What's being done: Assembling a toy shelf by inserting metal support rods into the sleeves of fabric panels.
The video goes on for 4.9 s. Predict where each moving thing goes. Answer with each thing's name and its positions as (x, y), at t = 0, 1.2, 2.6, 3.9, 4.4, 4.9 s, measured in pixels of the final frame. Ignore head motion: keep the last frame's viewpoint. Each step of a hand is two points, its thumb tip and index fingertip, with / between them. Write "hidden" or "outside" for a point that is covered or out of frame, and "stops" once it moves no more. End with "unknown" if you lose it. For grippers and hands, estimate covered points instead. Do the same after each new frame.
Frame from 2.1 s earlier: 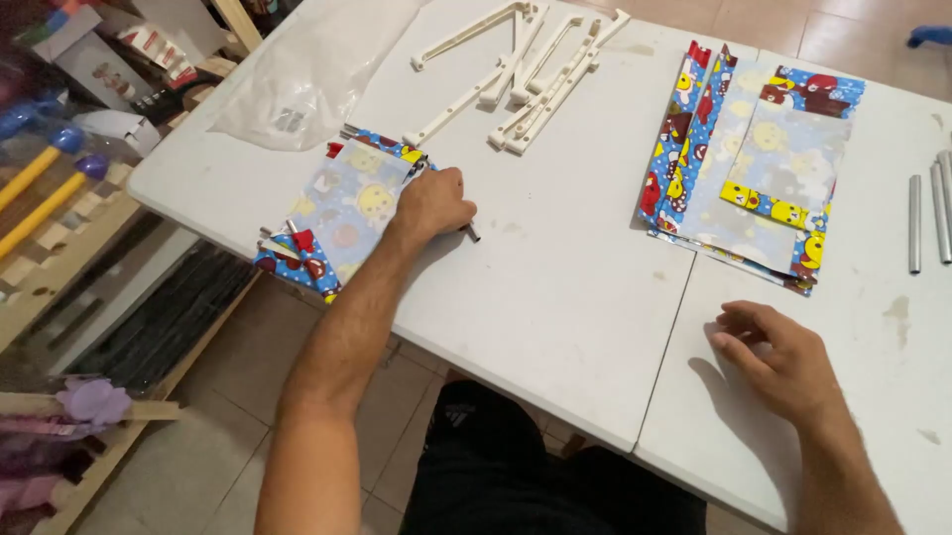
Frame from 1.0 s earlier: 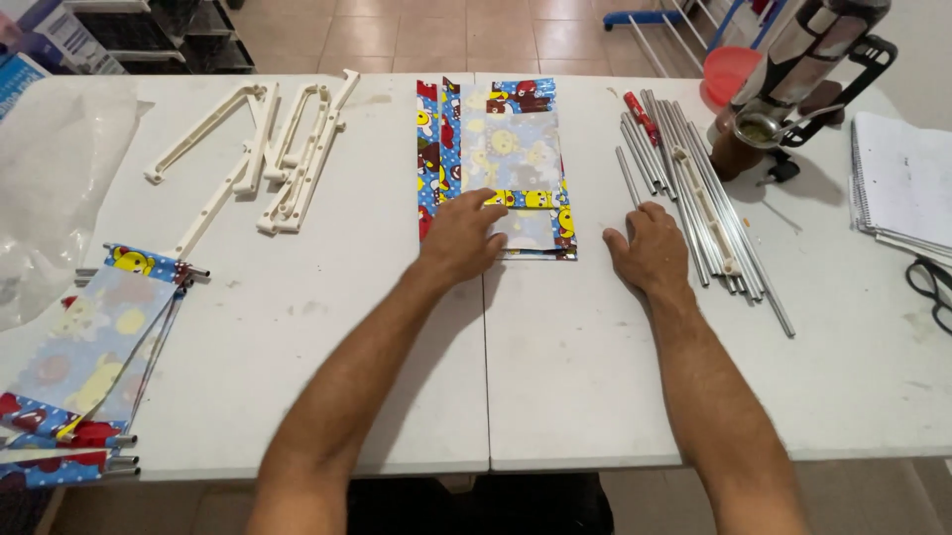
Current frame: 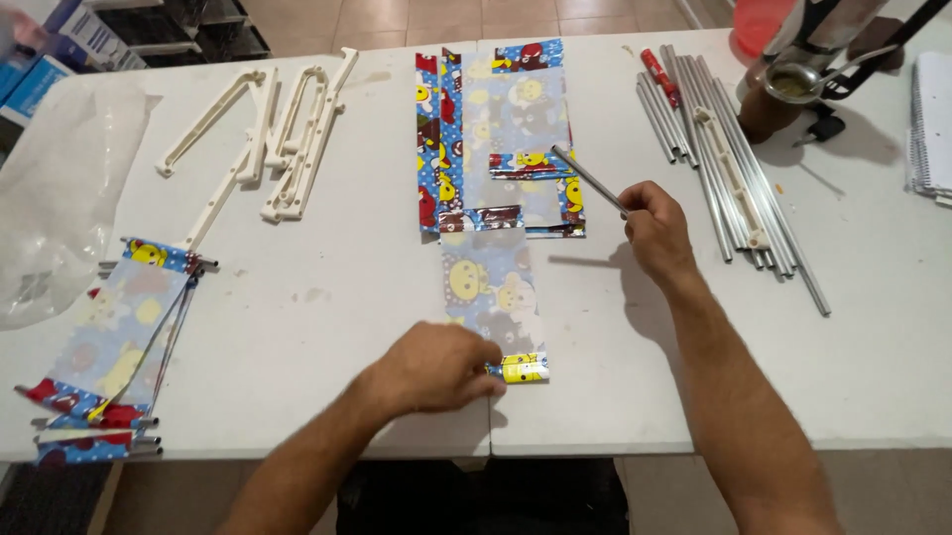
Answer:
cartoon-print fabric panel with yellow and brown sleeves: (491, 294) (474, 333) stops
short metal rod: (592, 183) (552, 244) stops
left hand: (494, 384)/(496, 368) (487, 236)/(492, 247) (498, 240)/(504, 230) (499, 250)/(504, 255) (494, 249)/(500, 252) (505, 251)/(503, 250)
right hand: (635, 217)/(615, 207) (564, 238)/(566, 241) (568, 238)/(570, 236) (562, 246)/(562, 241) (568, 244)/(571, 235) (569, 242)/(574, 234)

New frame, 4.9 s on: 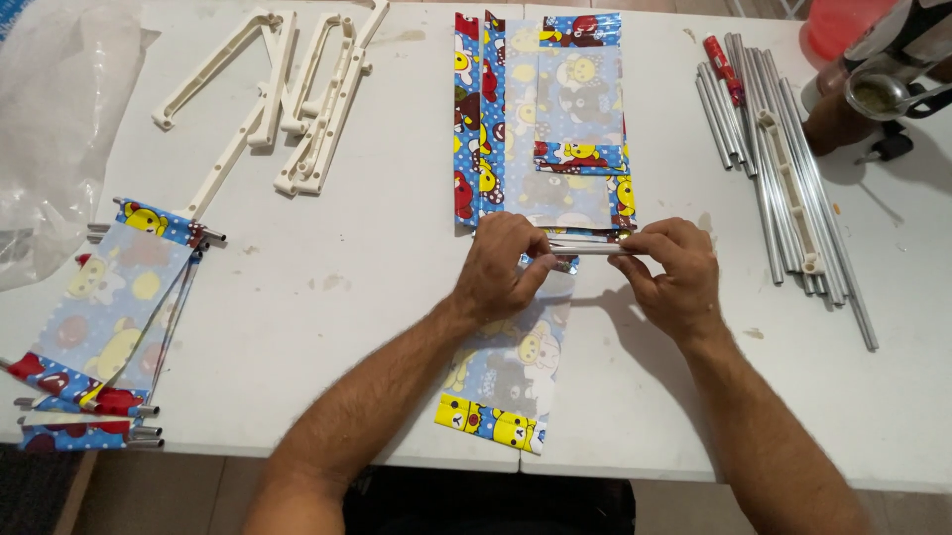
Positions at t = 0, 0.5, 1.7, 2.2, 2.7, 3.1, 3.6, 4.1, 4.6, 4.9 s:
left hand: (551, 258)/(546, 256) (542, 257)/(537, 254) (534, 257)/(538, 253) (467, 214)/(469, 225) (543, 241)/(547, 241) (545, 252)/(554, 250) (543, 259)/(541, 255) (540, 264)/(552, 266) (541, 264)/(555, 263) (539, 263)/(543, 256)
right hand: (616, 252)/(623, 244) (620, 246)/(621, 245) (612, 252)/(619, 244) (621, 246)/(625, 239) (612, 254)/(611, 245) stops

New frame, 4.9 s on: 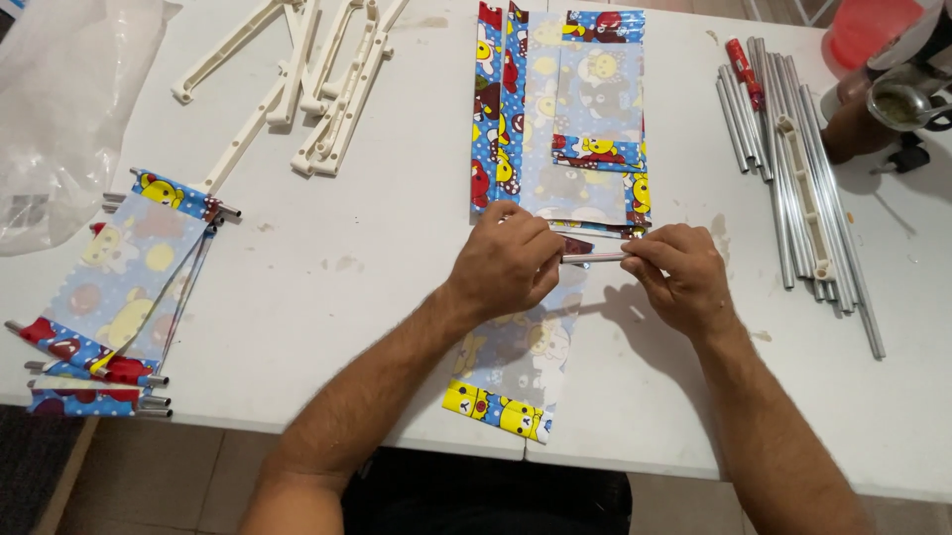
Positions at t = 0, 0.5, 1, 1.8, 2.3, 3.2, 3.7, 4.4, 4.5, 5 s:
short metal rod: (607, 257) (606, 256) (604, 267) (609, 265) (610, 266) (610, 259) (610, 250) (605, 241) (613, 236) (622, 227)
left hand: (556, 257)/(560, 250) (555, 254)/(559, 248) (573, 280)/(571, 269) (581, 287)/(546, 287) (579, 283)/(570, 280) (579, 272)/(566, 264) (568, 247)/(560, 249) (552, 227)/(545, 240) (542, 219)/(542, 234) (550, 224)/(541, 234)
right hand: (622, 256)/(623, 249) (623, 255)/(623, 249) (624, 262)/(621, 255) (634, 259)/(628, 251) (632, 259)/(628, 251) (643, 253)/(644, 249) (638, 249)/(644, 249) (631, 246)/(642, 246) (639, 237)/(651, 238) (640, 235)/(654, 234)

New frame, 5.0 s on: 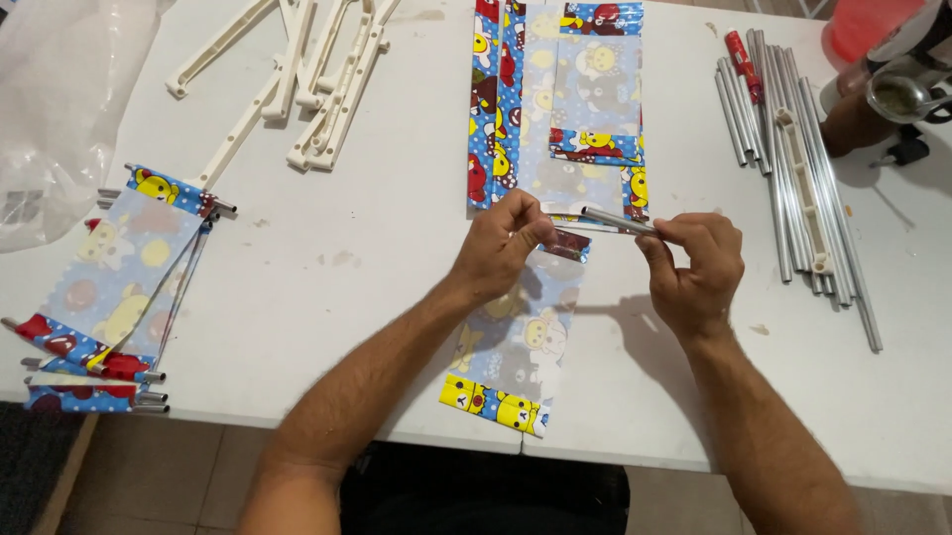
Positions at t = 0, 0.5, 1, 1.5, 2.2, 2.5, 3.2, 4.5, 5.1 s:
cartoon-print fabric panel with yellow and brown sleeves: (513, 330) (516, 329) (519, 337) (519, 340) (517, 341) (517, 342) (525, 329) (517, 319) (508, 311)
short metal rod: (623, 223) (637, 213) (636, 218) (623, 253) (616, 255) (614, 254) (602, 251) (516, 223) (514, 225)
short metal rod: hidden hidden hidden hidden hidden hidden (744, 105) (738, 124) (792, 159)
left hand: (550, 220)/(542, 230) (566, 260)/(579, 232) (565, 256)/(577, 247) (573, 267)/(573, 252) (575, 269)/(571, 254) (575, 269)/(572, 255) (578, 254)/(572, 242) (544, 223)/(565, 209) (527, 416)/(534, 394)
right hand: (641, 231)/(655, 229) (655, 221)/(653, 218) (655, 224)/(646, 217) (629, 247)/(632, 244) (623, 248)/(625, 247) (621, 248)/(626, 247) (621, 255)/(629, 248) (693, 184)/(722, 178) (788, 193)/(790, 202)

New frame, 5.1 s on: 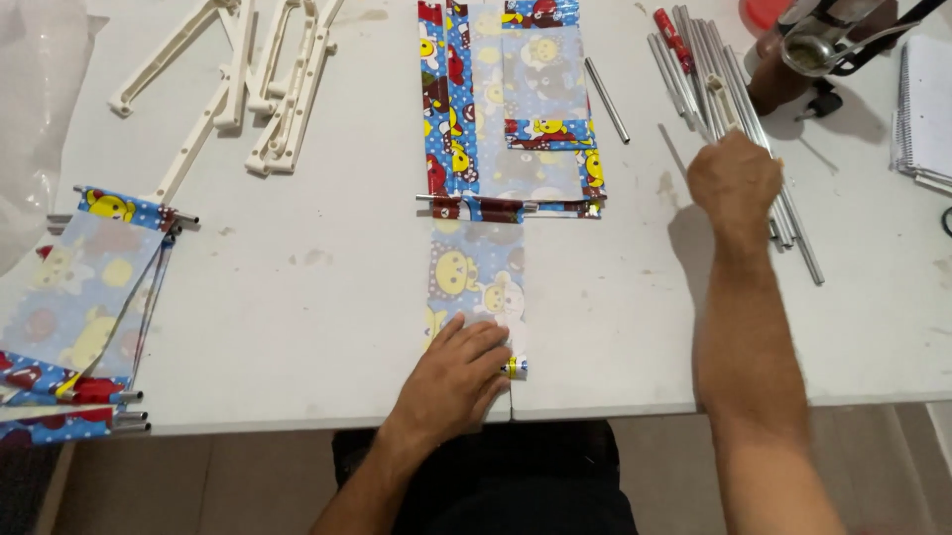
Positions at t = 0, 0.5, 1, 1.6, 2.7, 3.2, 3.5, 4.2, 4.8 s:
short metal rod: (720, 119) (572, 352) (551, 352) (548, 353) (546, 366) (540, 374) (545, 376) (538, 374) (536, 376)
left hand: (504, 383)/(508, 361) (499, 366)/(496, 351) (500, 370)/(495, 340) (494, 366)/(495, 336) (509, 368)/(499, 366) (500, 370)/(492, 375) (492, 368)/(495, 374) (503, 373)/(483, 363) (506, 378)/(490, 365)
right hand: (720, 151)/(724, 160) (621, 357)/(604, 347) (602, 359)/(580, 352) (599, 366)/(579, 357) (596, 373)/(577, 367) (589, 378)/(569, 372) stops

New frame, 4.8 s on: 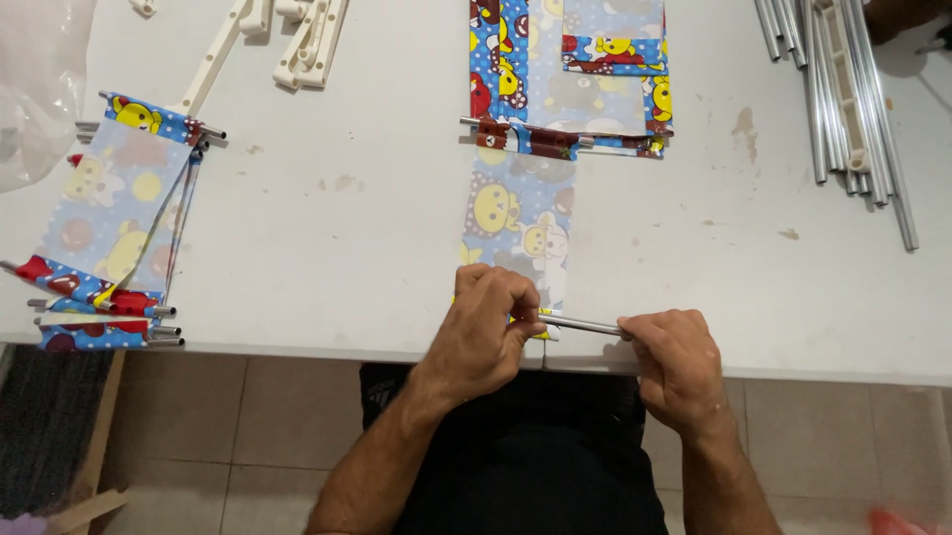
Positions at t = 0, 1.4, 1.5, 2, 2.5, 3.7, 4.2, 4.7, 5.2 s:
short metal rod: (586, 325) (598, 324) (597, 323) (595, 327) (596, 326) (599, 329) (599, 330) (596, 330) (609, 321)
left hand: (552, 325)/(537, 310) (549, 318)/(548, 312) (550, 318)/(548, 310) (549, 317)/(557, 312) (548, 318)/(562, 311) (549, 320)/(565, 321) (551, 322)/(564, 320) (547, 317)/(561, 320) (543, 291)/(552, 309)

